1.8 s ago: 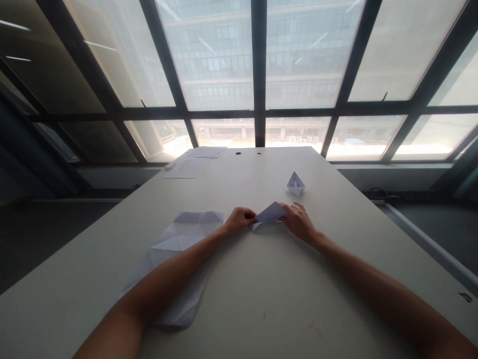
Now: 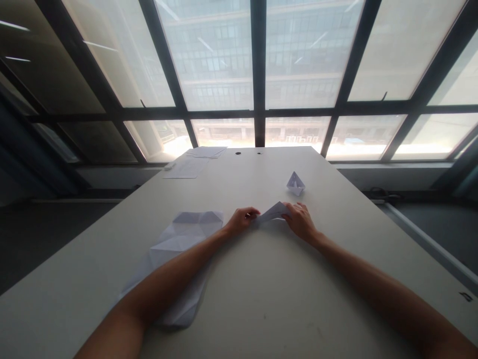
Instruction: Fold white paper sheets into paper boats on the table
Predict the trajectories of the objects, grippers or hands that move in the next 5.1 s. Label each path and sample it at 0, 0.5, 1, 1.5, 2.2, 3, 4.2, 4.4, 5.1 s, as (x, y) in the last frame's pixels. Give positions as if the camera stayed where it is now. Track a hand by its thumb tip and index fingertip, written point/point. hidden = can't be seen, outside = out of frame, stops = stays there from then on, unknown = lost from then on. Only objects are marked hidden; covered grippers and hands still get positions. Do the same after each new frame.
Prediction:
right hand: (284, 214)/(281, 206) (284, 214)/(281, 206) (282, 215)/(280, 207) (284, 214)/(284, 207) (287, 205)/(285, 214) (285, 218)/(285, 219) (289, 222)/(285, 219) (286, 214)/(290, 220) (288, 213)/(286, 214)

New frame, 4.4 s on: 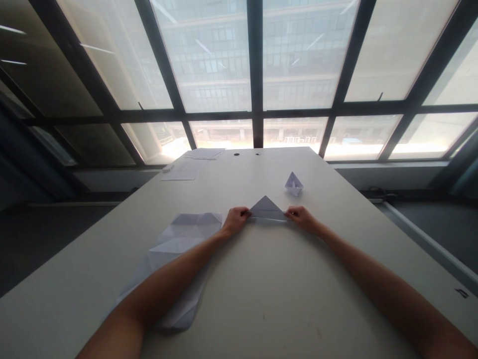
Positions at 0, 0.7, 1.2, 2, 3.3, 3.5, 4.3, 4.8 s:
folded white paper triangle: (267, 209) (267, 209) (266, 207) (267, 208) (267, 228) stops
left hand: (251, 213)/(251, 217) (252, 213)/(252, 217) (252, 213)/(252, 218) (251, 212)/(252, 209) (263, 233)/(275, 225) (263, 231)/(273, 221) stops
right hand: (285, 214)/(289, 220) (287, 213)/(285, 215) (284, 213)/(284, 211) (285, 212)/(283, 213) (275, 220)/(273, 223) (273, 224)/(270, 216) (273, 227)/(271, 214) unknown

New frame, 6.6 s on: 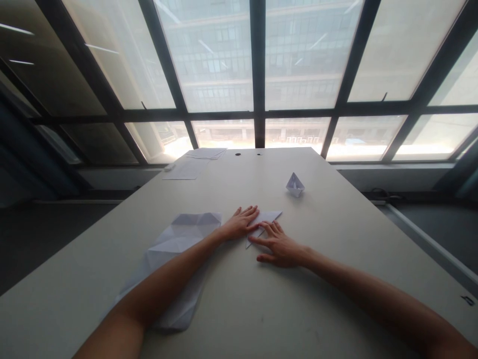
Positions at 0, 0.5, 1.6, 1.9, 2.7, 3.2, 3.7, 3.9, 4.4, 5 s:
right hand: (258, 261)/(250, 239) (259, 270)/(247, 245) (258, 261)/(248, 241) (262, 247)/(255, 228) (271, 228)/(269, 213) (272, 222)/(272, 210) (272, 224)/(272, 211) (270, 230)/(268, 214) (271, 225)/(273, 211) (272, 224)/(274, 210)

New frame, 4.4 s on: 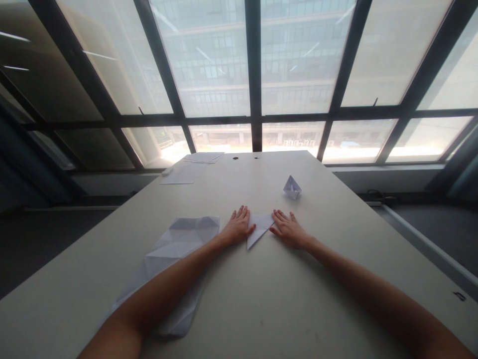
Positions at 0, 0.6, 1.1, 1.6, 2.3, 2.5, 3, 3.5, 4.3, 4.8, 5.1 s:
left hand: (255, 225)/(251, 211) (259, 231)/(264, 219) unknown
right hand: (270, 228)/(272, 214) (271, 227)/(273, 213) (272, 224)/(276, 212) (275, 221)/(282, 210) (270, 229)/(269, 215) (271, 225)/(274, 213) (276, 221)/(283, 210) (271, 227)/(269, 215) (273, 223)/(272, 226) stops

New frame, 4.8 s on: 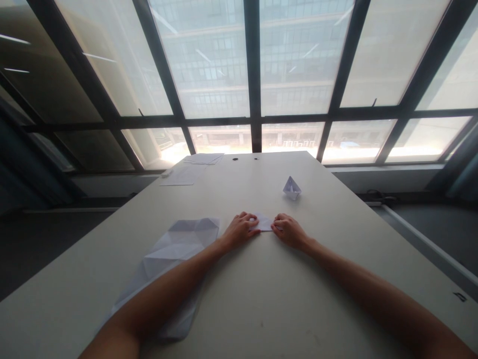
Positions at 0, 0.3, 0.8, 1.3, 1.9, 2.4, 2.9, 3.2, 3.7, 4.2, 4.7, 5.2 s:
folded white paper triangle: (264, 224) (264, 224) (263, 222) (262, 222) (266, 223) (264, 224) (258, 226) (260, 228) (260, 230) (257, 233) (272, 226) (273, 226)
left hand: (261, 231)/(261, 225) (261, 231)/(261, 224) (257, 227)/(259, 225) (254, 225)/(259, 223) (255, 223)/(263, 218) (257, 221)/(262, 215) (261, 223)/(259, 225) (261, 225)/(262, 219) (254, 224)/(260, 223) (258, 220)/(252, 230) (258, 216)/(267, 216) (261, 224)/(261, 215)
right hand: (272, 226)/(272, 231) (272, 228)/(270, 228) (271, 230)/(269, 224) (271, 228)/(269, 224) (276, 221)/(279, 202) (274, 224)/(276, 228) (270, 226)/(265, 223) (270, 228)/(264, 219) (272, 227)/(265, 221) (267, 231)/(261, 221) (275, 222)/(272, 225) (274, 224)/(271, 224)

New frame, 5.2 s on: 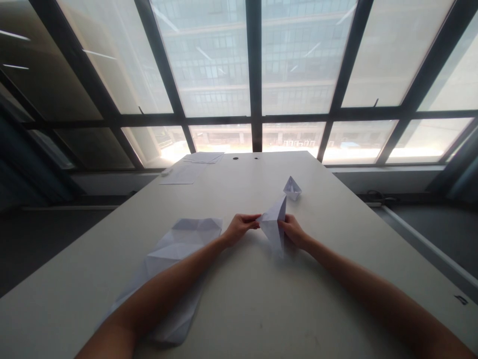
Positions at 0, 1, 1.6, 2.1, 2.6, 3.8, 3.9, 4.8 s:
folded white paper triangle: (273, 225) (269, 233) (274, 219) (263, 224) (266, 224) (265, 230) stops
left hand: (261, 224)/(262, 215) (259, 219)/(261, 216) (267, 240)/(262, 206) unknown
right hand: (275, 224)/(271, 224) (277, 222)/(271, 210) (276, 219)/(271, 220) (272, 222)/(269, 228) (274, 220)/(274, 228) (276, 222)/(280, 231) stops

